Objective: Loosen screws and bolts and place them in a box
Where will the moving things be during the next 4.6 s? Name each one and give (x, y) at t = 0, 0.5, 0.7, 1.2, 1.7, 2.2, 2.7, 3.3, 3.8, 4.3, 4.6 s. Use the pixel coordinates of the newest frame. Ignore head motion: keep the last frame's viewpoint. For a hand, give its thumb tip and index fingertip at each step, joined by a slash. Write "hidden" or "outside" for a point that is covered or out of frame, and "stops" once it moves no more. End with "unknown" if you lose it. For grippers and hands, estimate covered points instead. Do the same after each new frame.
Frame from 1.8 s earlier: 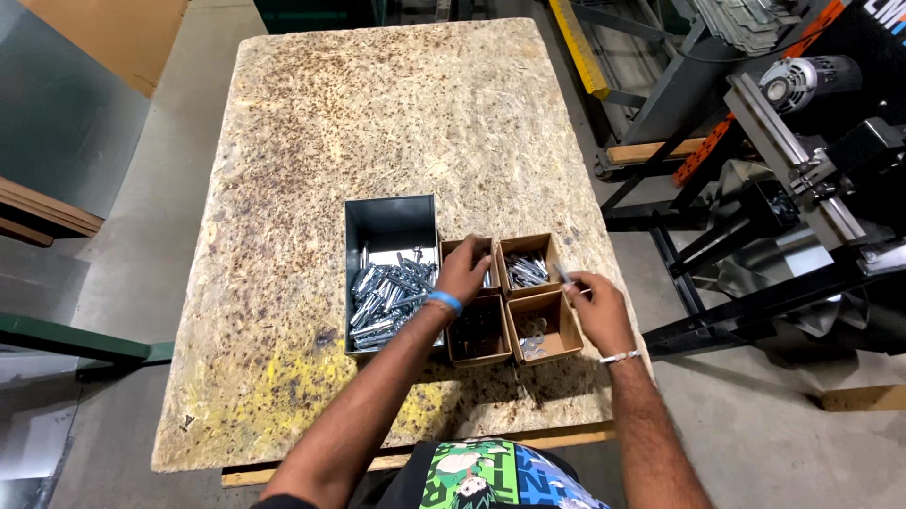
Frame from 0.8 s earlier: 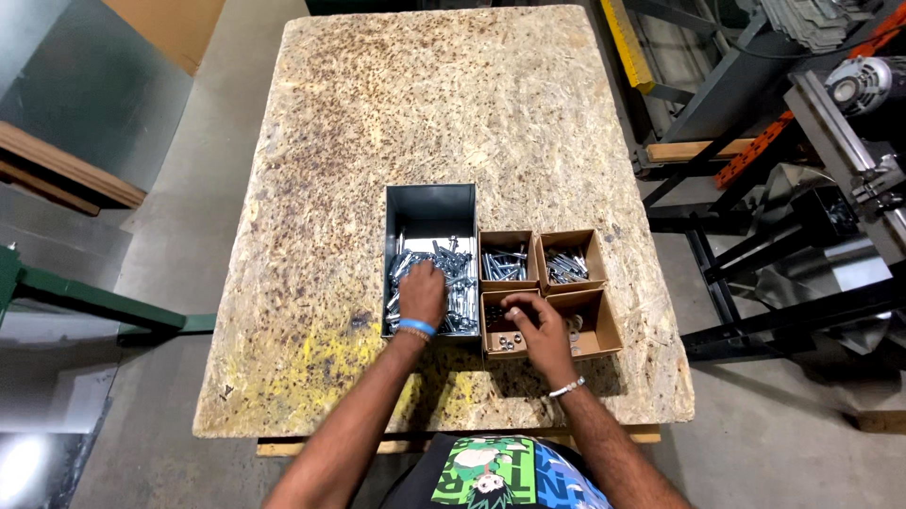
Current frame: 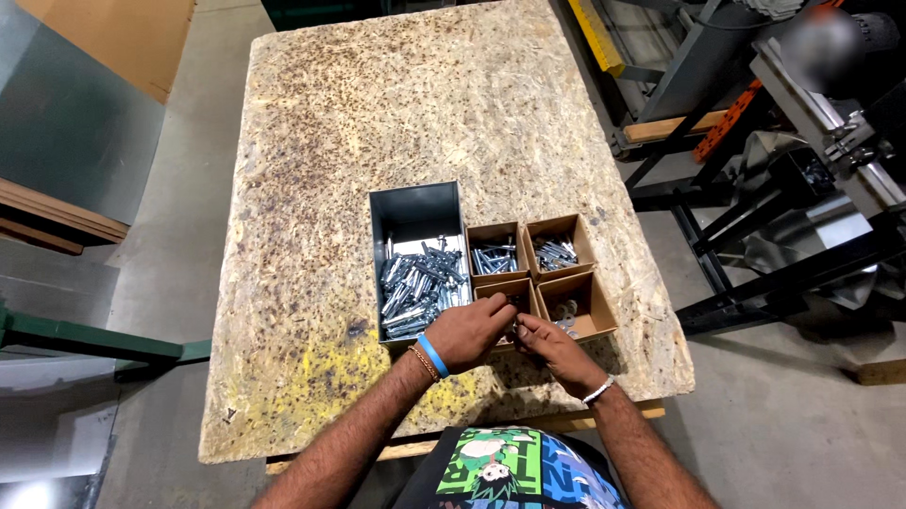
silver sleeve anchor bolt: (515, 325) (527, 303) (526, 302) (542, 292) (598, 302) (566, 238) hidden hidden hidden hidden hidden
silver sleeve anchor bolt: hidden hidden hidden hidden hidden hidden hidden hidden (499, 304) (514, 313) (518, 312)
left hand: (505, 327)/(506, 322) (525, 294)/(510, 315) (528, 299)/(519, 302) (509, 284)/(496, 275) (476, 296)/(472, 298) (446, 293)/(437, 293) (429, 294)/(432, 286) (432, 278)/(436, 273) (494, 313)/(498, 304) (513, 319)/(513, 311) (507, 308)/(504, 296)
right hand: (512, 320)/(500, 329) (529, 301)/(516, 308) (532, 300)/(519, 304) (547, 298)/(540, 299) (597, 308)/(600, 308) (562, 262)/(588, 232) (507, 250)/(505, 228) (511, 285)/(502, 275) (516, 280)/(484, 297) (527, 326)/(513, 317) (515, 321)/(523, 320)

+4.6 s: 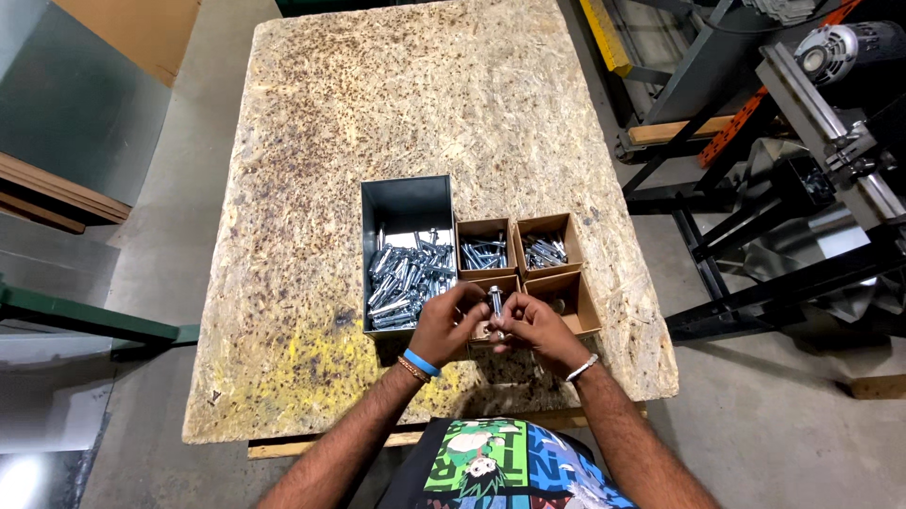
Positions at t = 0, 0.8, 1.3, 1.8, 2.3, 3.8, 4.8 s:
silver sleeve anchor bolt: (497, 310) (494, 299) (496, 295) (498, 293) (495, 301) (569, 248) hidden
left hand: (486, 304)/(484, 293) (494, 285)/(487, 295) (490, 288)/(480, 311) (489, 290)/(479, 316) (486, 291)/(482, 313) (439, 285)/(431, 290) (425, 272)/(420, 275)
right hand: (493, 318)/(502, 318) (500, 300)/(488, 302) (501, 301)/(492, 299) (505, 295)/(496, 296) (499, 305)/(491, 305) (545, 265)/(581, 240) (505, 294)/(496, 285)

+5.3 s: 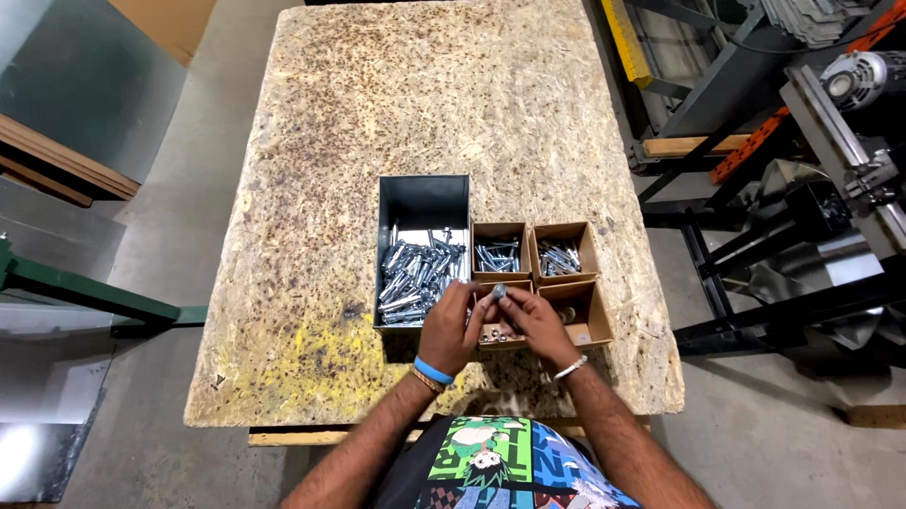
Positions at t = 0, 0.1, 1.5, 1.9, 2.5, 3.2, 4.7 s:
silver sleeve anchor bolt: (498, 294) (498, 304) (514, 297) (546, 296) (588, 295) (550, 246) hidden
left hand: (486, 302)/(485, 292) (495, 307)/(495, 298) (510, 293)/(492, 323) (498, 293)/(486, 302) (476, 294)/(468, 308) (450, 289)/(443, 299) (482, 289)/(478, 288)
right hand: (501, 298)/(487, 293) (504, 304)/(488, 304) (520, 299)/(512, 298) (548, 304)/(543, 300) (591, 301)/(587, 293) (555, 259)/(550, 244) (485, 299)/(468, 300)

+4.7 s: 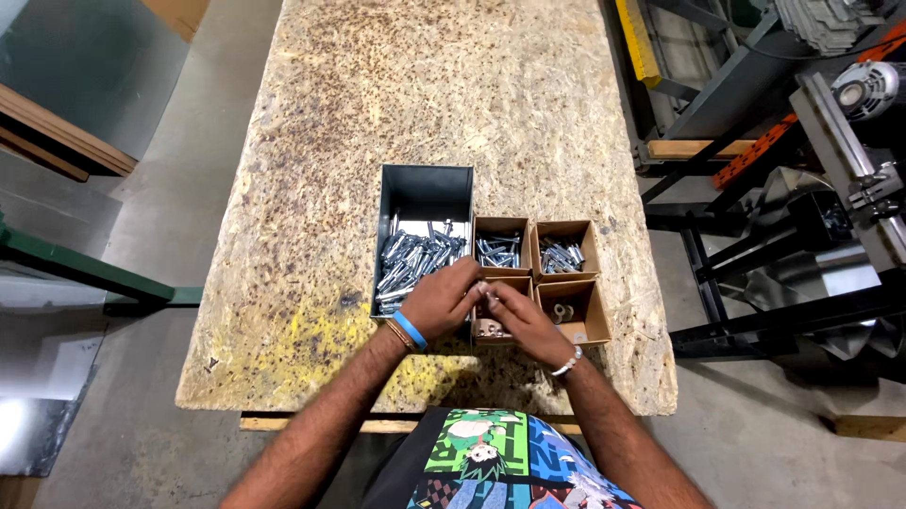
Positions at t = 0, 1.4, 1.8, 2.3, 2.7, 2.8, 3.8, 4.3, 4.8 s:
silver sleeve anchor bolt: (484, 288) (516, 299) (553, 297) (590, 319) (584, 258) (573, 247) hidden hidden hidden
silver sleeve anchor bolt: hidden hidden hidden hidden hidden hidden hidden (469, 279) (519, 309)
left hand: (486, 285)/(482, 284) (499, 273)/(494, 299) (491, 279)/(489, 291) (474, 280)/(470, 295) (463, 283)/(460, 298) (460, 279)/(460, 298) (437, 291)/(436, 290) (462, 285)/(457, 291) (511, 312)/(512, 304)
right hand: (489, 296)/(471, 296) (527, 305)/(522, 305) (556, 306)/(550, 305) (590, 323)/(594, 318) (587, 272)/(587, 260) (568, 261)/(570, 241) (511, 293)/(505, 276) (498, 291)/(479, 287) (525, 304)/(507, 311)

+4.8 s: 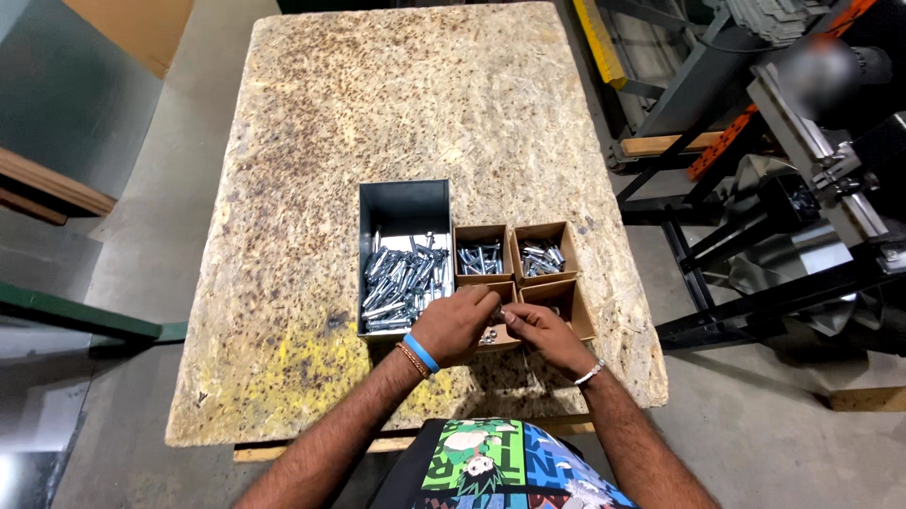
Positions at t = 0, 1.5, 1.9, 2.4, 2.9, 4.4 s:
silver sleeve anchor bolt: (500, 312) (493, 307) (503, 313) (575, 305) (595, 308) hidden
left hand: (493, 317)/(494, 308) (476, 281)/(469, 320) (502, 319)/(503, 304) (554, 307)/(553, 289) (528, 270)/(525, 263) (436, 320)/(443, 306)
right hand: (504, 307)/(488, 316) (505, 311)/(496, 307) (507, 317)/(501, 314) (587, 313)/(574, 300) (582, 318)/(586, 314) (511, 300)/(510, 293)

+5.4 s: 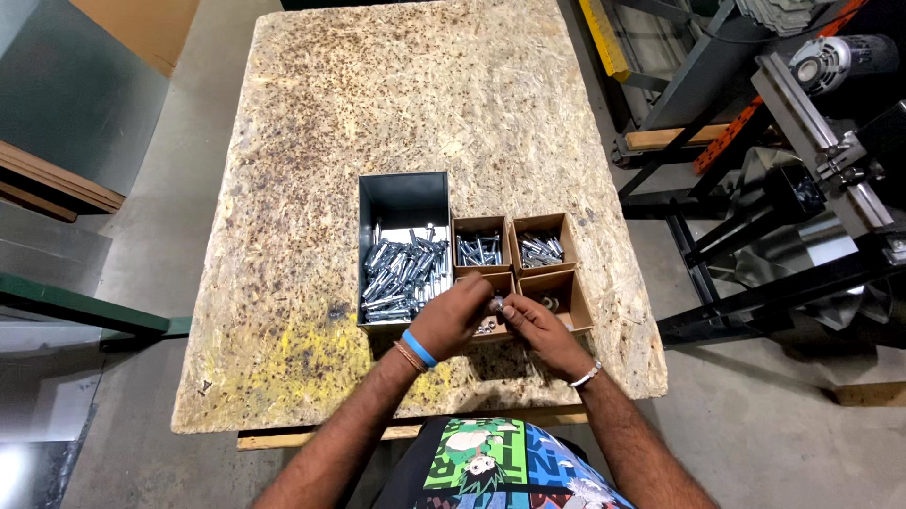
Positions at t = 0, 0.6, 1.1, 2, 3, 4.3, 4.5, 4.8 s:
silver sleeve anchor bolt: (497, 304) (507, 294) (509, 282) (590, 299) hidden hidden hidden hidden
left hand: (492, 306)/(489, 304) (497, 285)/(483, 324) (479, 262)/(481, 275) (544, 263)/(539, 256) (425, 294)/(420, 288) (494, 295)/(495, 289) (496, 295)/(492, 293) (481, 264)/(471, 309)
right hand: (506, 306)/(499, 325) (517, 298)/(517, 311) (516, 282)/(514, 291) (581, 303)/(581, 299) (539, 284)/(542, 268) (510, 284)/(500, 291) (504, 284)/(498, 297) (503, 292)/(501, 301)

